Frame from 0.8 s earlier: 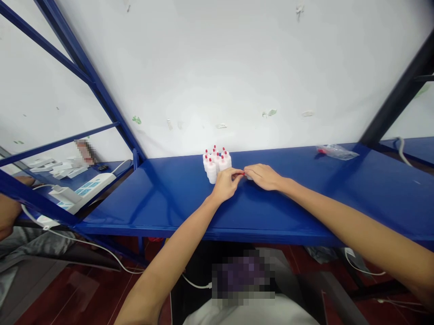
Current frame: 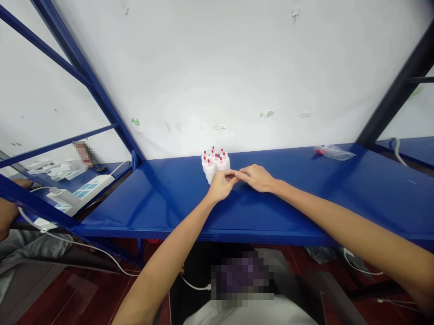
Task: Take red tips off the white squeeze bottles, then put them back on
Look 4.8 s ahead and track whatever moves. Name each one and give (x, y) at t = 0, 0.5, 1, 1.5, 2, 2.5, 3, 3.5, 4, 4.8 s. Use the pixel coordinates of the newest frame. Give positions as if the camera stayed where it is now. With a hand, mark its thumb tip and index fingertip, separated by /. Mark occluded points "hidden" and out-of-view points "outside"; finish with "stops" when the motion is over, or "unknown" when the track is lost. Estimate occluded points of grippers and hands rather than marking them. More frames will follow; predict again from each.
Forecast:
white squeeze bottle: hidden hidden (248, 181) (246, 182) (233, 178) hidden hidden hidden (233, 177) (233, 177)
white squeeze bottle: hidden hidden hidden hidden hidden (250, 179) (248, 182) (247, 182) (233, 168) hidden
left hand: (243, 177)/(244, 176) (234, 178)/(235, 174) (243, 177)/(245, 171) (243, 179)/(248, 172) (229, 171)/(234, 168) (243, 175)/(245, 166) (240, 178)/(247, 167) (242, 180)/(247, 168) (230, 166)/(234, 161) (233, 165)/(239, 162)
right hand: (235, 173)/(243, 182) (244, 160)/(250, 177) (242, 173)/(239, 175) (241, 175)/(239, 177) (242, 165)/(241, 167) (243, 167)/(237, 165) (239, 175)/(233, 175) (241, 176)/(230, 174) (246, 162)/(245, 167) (248, 168)/(244, 167)

